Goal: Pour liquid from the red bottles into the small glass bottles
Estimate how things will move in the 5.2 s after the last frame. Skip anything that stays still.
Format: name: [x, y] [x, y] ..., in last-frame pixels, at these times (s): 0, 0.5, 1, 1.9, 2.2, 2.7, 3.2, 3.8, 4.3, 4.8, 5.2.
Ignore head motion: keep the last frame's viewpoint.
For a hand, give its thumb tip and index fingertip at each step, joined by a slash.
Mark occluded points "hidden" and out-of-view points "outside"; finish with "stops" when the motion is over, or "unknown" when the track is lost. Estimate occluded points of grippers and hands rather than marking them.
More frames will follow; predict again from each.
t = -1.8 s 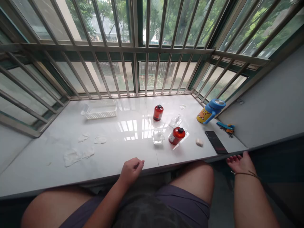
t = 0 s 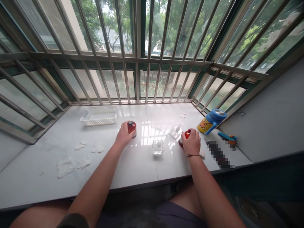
red bottle: [132, 129] [104, 142] [104, 141] [107, 140] [107, 142] [111, 153] [114, 155] stops
red bottle: [186, 136] [172, 126] [173, 126] [180, 127] stops
small square glass bottle: [176, 133] [176, 133] [176, 133] [176, 133] [145, 123] [139, 160] [144, 173] stops
black bottle cap: [130, 124] [99, 137] [100, 136] [103, 135] [104, 136] [108, 147] stops
crumpled white tissue: [177, 130] [177, 130] [177, 130] [177, 130] [146, 119] [141, 157] [146, 169] stops
left hand: [134, 130]/[130, 122] [105, 142]/[98, 133] [106, 142]/[99, 132] [109, 141]/[103, 131] [110, 143]/[104, 133] [113, 157]/[108, 143] [111, 149]/[114, 144] [111, 149]/[113, 145] [114, 149]/[113, 144] [113, 149]/[109, 148] [114, 149]/[110, 144]
right hand: [183, 133]/[188, 130] [169, 122]/[171, 119] [169, 122]/[172, 119] [159, 132]/[161, 123] [142, 123]/[147, 116] [141, 162]/[142, 151] [145, 170]/[146, 160] stops

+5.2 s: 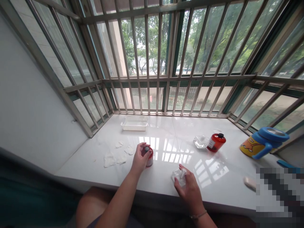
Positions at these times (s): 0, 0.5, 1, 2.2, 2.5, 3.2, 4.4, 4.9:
black bottle cap: [146, 149] [147, 149] [147, 149] [131, 158] [132, 161] stops
left hand: [150, 150]/[147, 146] [151, 150]/[147, 148] [151, 150]/[147, 146] [134, 160]/[133, 158] [140, 160]/[137, 156] [179, 178]/[185, 173] [181, 184]/[176, 170] [181, 180]/[180, 172]

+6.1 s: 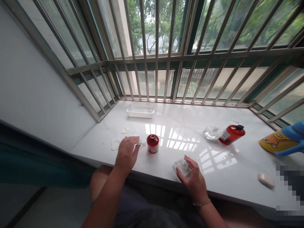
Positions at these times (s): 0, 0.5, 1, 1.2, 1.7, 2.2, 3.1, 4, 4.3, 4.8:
red bottle: [152, 144] [152, 144] [153, 143] [156, 144] [158, 158] [158, 159] [158, 158] [171, 181] [179, 182] [204, 173]
small square glass bottle: [182, 167] [182, 168] [182, 167] [182, 167] [182, 167] [182, 167] [177, 166] [181, 159] [181, 159] [178, 163]
crumpled white tissue: [141, 143] [126, 144] [122, 142] stops
left hand: [138, 147]/[141, 141] [122, 143]/[125, 139] [158, 146]/[152, 131] [163, 145]/[159, 136] [165, 162]/[161, 150] [165, 162]/[161, 150] [166, 162]/[161, 150] [181, 194]/[176, 169] [178, 195]/[180, 164] [179, 174]/[175, 153]
right hand: [179, 169]/[187, 158] [179, 168]/[186, 159] [179, 168]/[186, 159] [179, 168]/[186, 158] [179, 168]/[185, 159] [179, 167]/[184, 158] [173, 173]/[180, 155] [172, 191]/[179, 169] [174, 196]/[185, 170] [197, 179]/[211, 164]

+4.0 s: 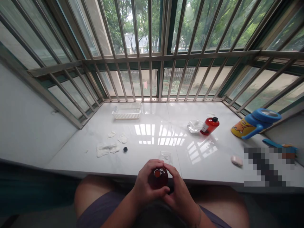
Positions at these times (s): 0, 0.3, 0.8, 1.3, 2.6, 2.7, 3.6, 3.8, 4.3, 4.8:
red bottle: [159, 179] [166, 179] [189, 165] [183, 162] [179, 158] [179, 157] [180, 156] stops
small square glass bottle: [165, 157] [165, 157] [165, 160] [157, 164] [157, 170] stops
left hand: [167, 190]/[161, 166] [162, 192]/[165, 161] [167, 170]/[163, 151] [160, 175]/[156, 155] [163, 181]/[158, 158] stops
right hand: [159, 188]/[164, 166] [163, 193]/[170, 166] [183, 172]/[194, 156] [175, 166]/[186, 152] [180, 161]/[171, 152] [180, 160]/[171, 152] [182, 159]/[168, 153] [182, 158]/[168, 152] stops

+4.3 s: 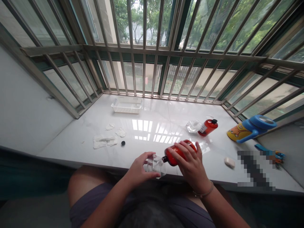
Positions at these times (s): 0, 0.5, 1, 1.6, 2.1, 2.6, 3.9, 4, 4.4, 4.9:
red bottle: [180, 152] [180, 152] [180, 151] [180, 150] [180, 149] [181, 149] [183, 147] stops
right hand: [178, 156]/[169, 149] [178, 156]/[169, 149] [178, 154]/[169, 148] [178, 154]/[169, 148] [179, 153]/[169, 147] [180, 153]/[170, 147] [181, 150]/[170, 146] stops

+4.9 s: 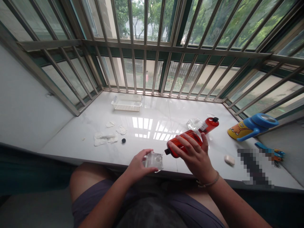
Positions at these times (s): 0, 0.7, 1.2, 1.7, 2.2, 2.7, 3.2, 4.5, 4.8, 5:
red bottle: [184, 144] [183, 142] [183, 140] [182, 140] [182, 139] [181, 139] [179, 139] [176, 150] [178, 151] [180, 150]
small square glass bottle: [153, 161] [155, 159] [155, 158] [155, 158] [156, 158] [156, 158] [158, 155] [147, 148] stops
black bottle cap: [123, 141] [123, 141] [123, 141] [123, 141] [123, 141] [123, 141] [123, 141] [123, 141] [123, 141] [133, 144]
left hand: [157, 170]/[154, 152] [159, 168]/[155, 149] [159, 168]/[155, 149] [159, 168]/[155, 149] [160, 168]/[156, 149] [160, 167]/[155, 149] [161, 165]/[156, 147] [147, 154]/[144, 140] [132, 143]/[131, 136] [125, 142]/[127, 139]
right hand: [180, 147]/[170, 144] [180, 146]/[169, 143] [179, 145]/[168, 143] [178, 145]/[168, 143] [176, 144]/[167, 143] [175, 144]/[166, 143] [175, 143]/[164, 143] [168, 155]/[176, 142] [170, 156]/[180, 142] [177, 158]/[191, 144]

